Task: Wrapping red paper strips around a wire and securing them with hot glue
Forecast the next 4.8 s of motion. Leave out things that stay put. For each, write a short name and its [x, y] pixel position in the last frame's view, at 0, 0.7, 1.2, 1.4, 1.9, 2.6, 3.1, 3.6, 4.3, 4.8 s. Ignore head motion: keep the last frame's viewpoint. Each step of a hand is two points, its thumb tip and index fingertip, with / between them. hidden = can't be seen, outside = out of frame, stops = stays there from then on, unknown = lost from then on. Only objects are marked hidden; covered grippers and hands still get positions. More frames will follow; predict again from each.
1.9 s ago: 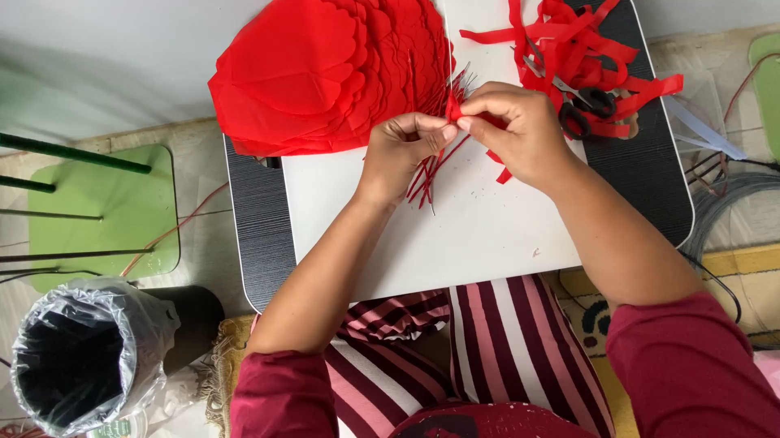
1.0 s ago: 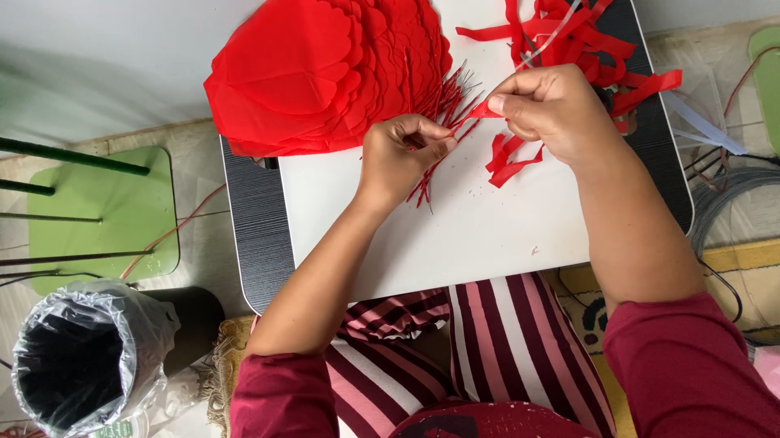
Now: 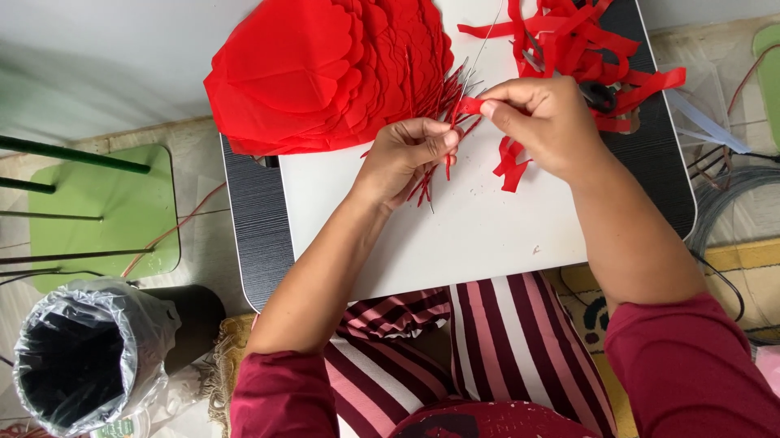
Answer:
thin metal wire: [469, 79] [492, 91] [512, 94] [504, 92] [494, 88] [481, 84] [494, 86] [478, 88] [451, 97] [391, 45]
red paper strip: [472, 106] [482, 109] [517, 110] [516, 109] [516, 107] [491, 118] [504, 106] [482, 122] [483, 111] [439, 94]
left hand: [455, 139]/[454, 137] [460, 140]/[457, 135] [466, 147]/[456, 139] [476, 160]/[469, 121] [462, 169]/[460, 164] [462, 143]/[458, 134] [448, 149]/[452, 146] [444, 140]/[446, 135] [436, 139]/[436, 133] [383, 104]/[385, 93]
right hand: [483, 107]/[474, 107] [494, 104]/[486, 106] [477, 119]/[487, 111] [476, 115]/[488, 114] [477, 118]/[486, 108] [456, 124]/[463, 123] [470, 111]/[475, 107] [450, 131]/[450, 126] [514, 97]/[518, 95] [771, 5]/outside

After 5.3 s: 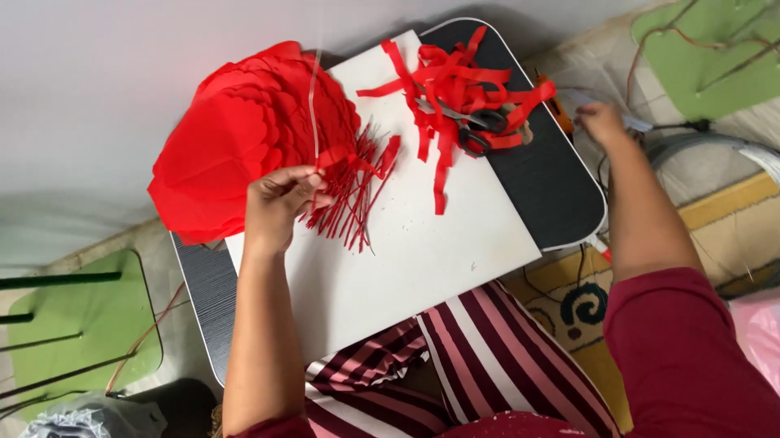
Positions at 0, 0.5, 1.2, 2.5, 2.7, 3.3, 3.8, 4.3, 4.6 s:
thin metal wire: [313, 122] [325, 123] [345, 133] [360, 144] [362, 144] [363, 146] [362, 147] [369, 150] [370, 148]
red paper strip: [362, 164] [352, 164] [350, 172] [350, 180] [353, 179] [353, 185] [353, 181] [355, 188] [355, 188]
orange hot glue gun: [555, 107] [567, 78] [223, 314] [183, 297] [169, 299] [166, 304] [190, 299] [152, 307] [152, 307]
left hand: [317, 176]/[316, 170] [320, 179]/[323, 174] [324, 185]/[331, 177] [330, 191]/[337, 186] [331, 192]/[339, 187] [335, 194]/[345, 191] stops
right hand: [582, 114]/[579, 110] [587, 103]/[587, 102] [430, 222]/[423, 211] [406, 219]/[418, 225] [406, 212]/[417, 221] [402, 214]/[415, 204] [399, 219]/[412, 206] [407, 206]/[423, 194] [410, 207]/[427, 196]

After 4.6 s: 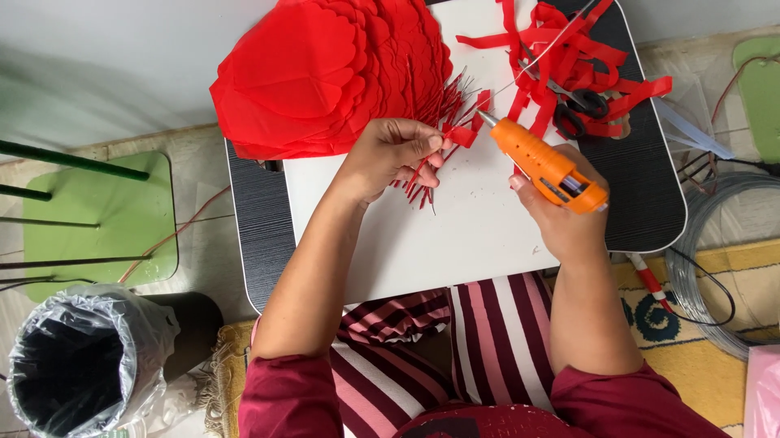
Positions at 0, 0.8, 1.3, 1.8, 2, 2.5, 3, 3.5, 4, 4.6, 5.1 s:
thin metal wire: [496, 95] [493, 97] [492, 97] [494, 98] [495, 98] [497, 98] [497, 89] [514, 93] [530, 94] [508, 102] [480, 83]
red paper strip: [463, 136] [462, 137] [462, 137] [462, 137] [465, 141] [466, 143] [467, 138] [475, 147] [483, 142] [478, 142] [468, 129]
orange hot glue gun: [546, 163] [537, 169] [541, 166] [539, 164] [543, 168] [547, 167] outside [686, 83] [645, 89] [658, 78] [658, 78]
left hand: [440, 140]/[447, 144] [438, 142]/[446, 144] [440, 141]/[447, 144] [441, 140]/[449, 144] [441, 142]/[448, 144] [441, 143]/[448, 144] [441, 143]/[448, 149] [446, 150]/[450, 157] [453, 148]/[458, 154] [453, 149]/[457, 154] [448, 144]/[450, 134]
right hand: [515, 172]/[536, 164] [508, 180]/[527, 161] [511, 175]/[531, 162] [512, 173]/[529, 162] [510, 179]/[526, 163] [516, 179]/[532, 164] outside [696, 79]/[685, 84] [646, 105]/[652, 120] [595, 96]/[575, 63] [479, 128]/[467, 144]

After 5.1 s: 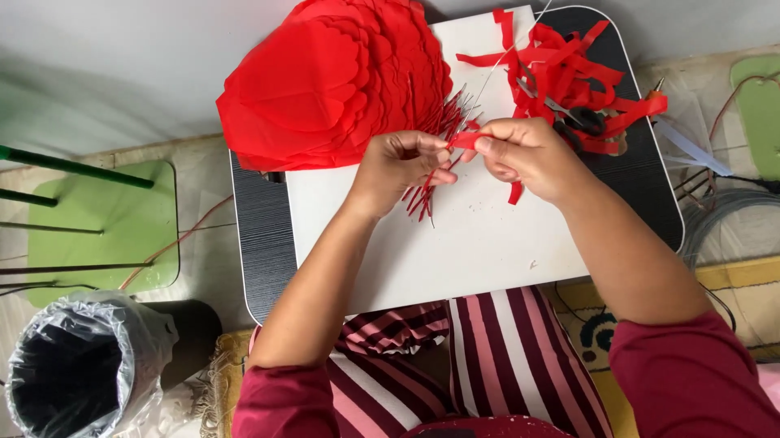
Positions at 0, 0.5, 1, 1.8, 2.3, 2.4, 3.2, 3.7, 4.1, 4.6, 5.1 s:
thin metal wire: [478, 97] [529, 114] [518, 109] [509, 115] [528, 117] [527, 119] [557, 116] [549, 114] [518, 108] [501, 100] [506, 98]
red paper strip: [467, 141] [473, 140] [470, 143] [484, 156] [477, 149] [474, 148] [490, 151] [483, 139] [479, 138] [479, 131] [477, 130]
left hand: [446, 156]/[449, 146] [453, 155]/[448, 150] [450, 151]/[452, 150] [461, 183]/[463, 171] [455, 166]/[452, 158] [455, 170]/[453, 162] [468, 172]/[466, 161] [449, 156]/[451, 153] [460, 181]/[461, 170] [456, 169]/[464, 162] [461, 160]/[465, 141]
right hand: [476, 140]/[466, 156] [487, 140]/[485, 161] [487, 142]/[483, 156] [491, 141]/[497, 163] [489, 142]/[486, 152] [487, 142]/[484, 151] [498, 145]/[497, 151] [500, 136]/[496, 148] [487, 140]/[484, 147] [481, 129]/[478, 137] [482, 134]/[476, 139]

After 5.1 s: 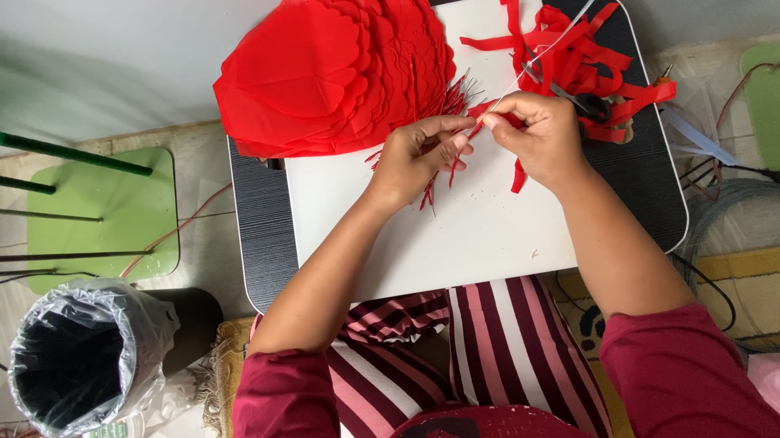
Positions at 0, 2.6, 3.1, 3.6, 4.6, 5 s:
thin metal wire: [514, 80] [435, 67] [436, 70] [435, 67] stops
red paper strip: [483, 114] [440, 101] [439, 102] [444, 103] [442, 101] [434, 98]
white sheet of paper: hidden [757, 102] [753, 97] [717, 125] [732, 75] [530, 86]
black-handled scissors: [579, 103] [579, 103] [579, 103] [579, 103] [579, 103] [556, 108]
pile of red paper strips: [569, 61] [569, 61] [569, 61] [569, 61] [569, 61] [574, 35]
left hand: [466, 145]/[470, 125] [422, 106]/[418, 102] stops
right hand: [488, 118]/[482, 124] [762, 183]/[777, 184] [774, 139]/outside [747, 174]/[778, 163] [736, 105]/[740, 76] [573, 101]/[598, 101]

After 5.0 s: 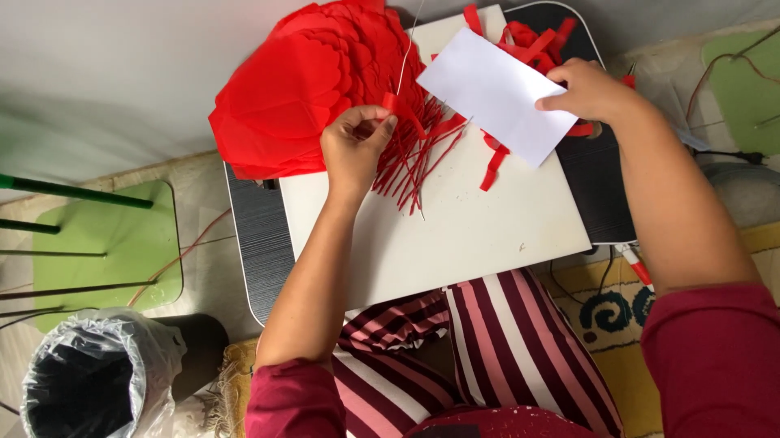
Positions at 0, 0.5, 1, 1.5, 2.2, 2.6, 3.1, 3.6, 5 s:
red paper strip: [405, 112] [386, 99] [373, 95] [377, 97] [372, 93] [373, 95] [374, 96] stops
white sheet of paper: [497, 95] [477, 70] [494, 70] [601, 44] [572, 212] [603, 71] [570, 72] [563, 69] [578, 66]
black-handled scissors: [517, 113] [487, 120] [460, 127] [461, 113] stops
pile of red paper strips: [530, 46] [533, 129] [484, 136] [500, 98] stops
right hand: [539, 105]/[561, 103] [520, 87]/[516, 74] [539, 59]/[539, 63] [631, 46]/[607, 34] [659, 242]/[641, 232] [649, 96]/[648, 105] [611, 90]/[617, 100] [604, 82]/[623, 83] [752, 71]/[739, 72]

